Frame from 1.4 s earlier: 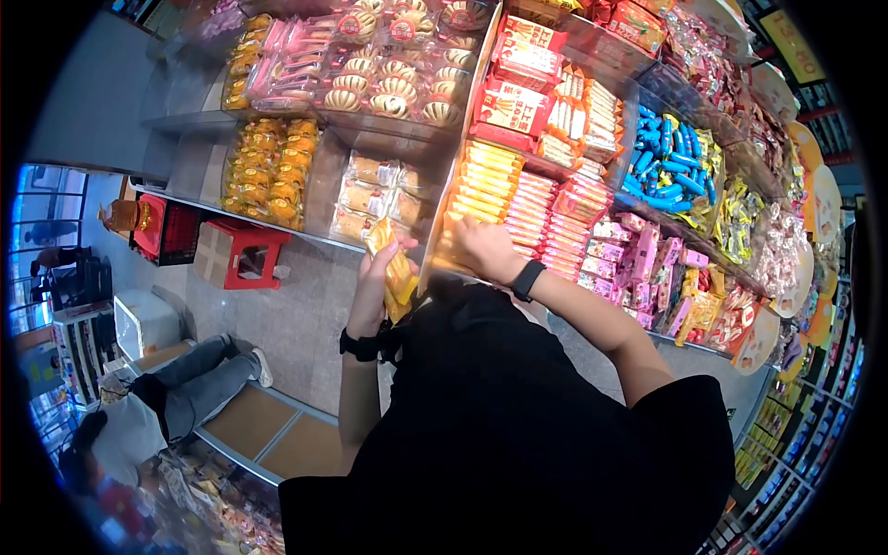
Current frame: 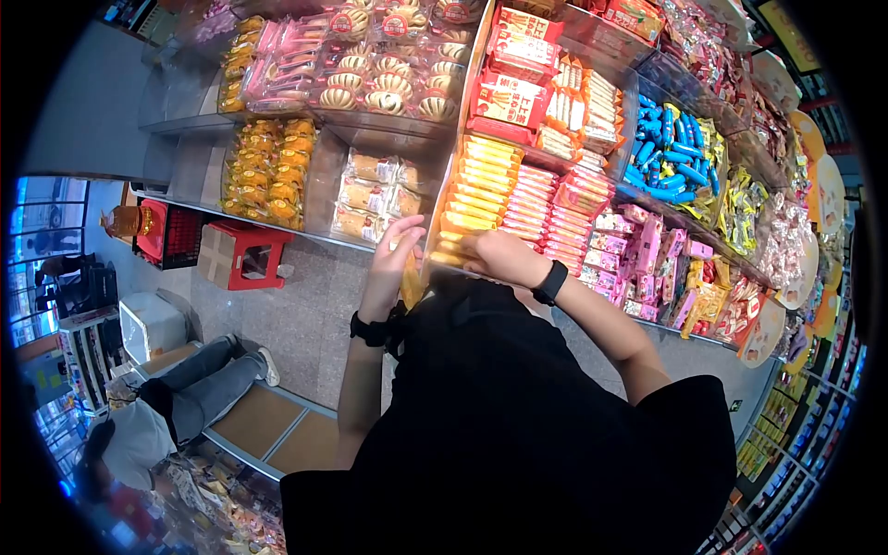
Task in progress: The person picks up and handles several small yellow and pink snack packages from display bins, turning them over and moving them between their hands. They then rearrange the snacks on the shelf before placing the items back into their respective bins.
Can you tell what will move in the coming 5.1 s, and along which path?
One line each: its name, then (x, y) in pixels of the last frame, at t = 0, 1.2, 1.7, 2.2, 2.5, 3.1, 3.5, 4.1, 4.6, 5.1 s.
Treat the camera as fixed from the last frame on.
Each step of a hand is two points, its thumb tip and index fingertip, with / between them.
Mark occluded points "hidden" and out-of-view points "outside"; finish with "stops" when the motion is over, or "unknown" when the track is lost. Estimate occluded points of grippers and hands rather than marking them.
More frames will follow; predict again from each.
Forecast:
yellow snack packet: (412, 284) (415, 267) (454, 217) (582, 151) (544, 163) (531, 160) stops
pink snack packet: (583, 194) (583, 194) (583, 194) (583, 194) hidden hidden hidden hidden hidden (616, 171)
left hand: (414, 229)/(421, 216) (413, 218)/(428, 210) (429, 173)/(447, 160) (501, 216)/(505, 203) (498, 218)/(502, 205) (500, 217)/(505, 209) (508, 217)/(515, 208) unknown
right hand: (471, 262)/(472, 250) (463, 229)/(467, 218) (469, 204)/(462, 205) (609, 162)/(611, 148) (564, 165)/(565, 161) (551, 172)/(548, 164) (547, 174)/(546, 164) (557, 171)/(554, 149) (555, 166)/(553, 151) (615, 182)/(627, 173)

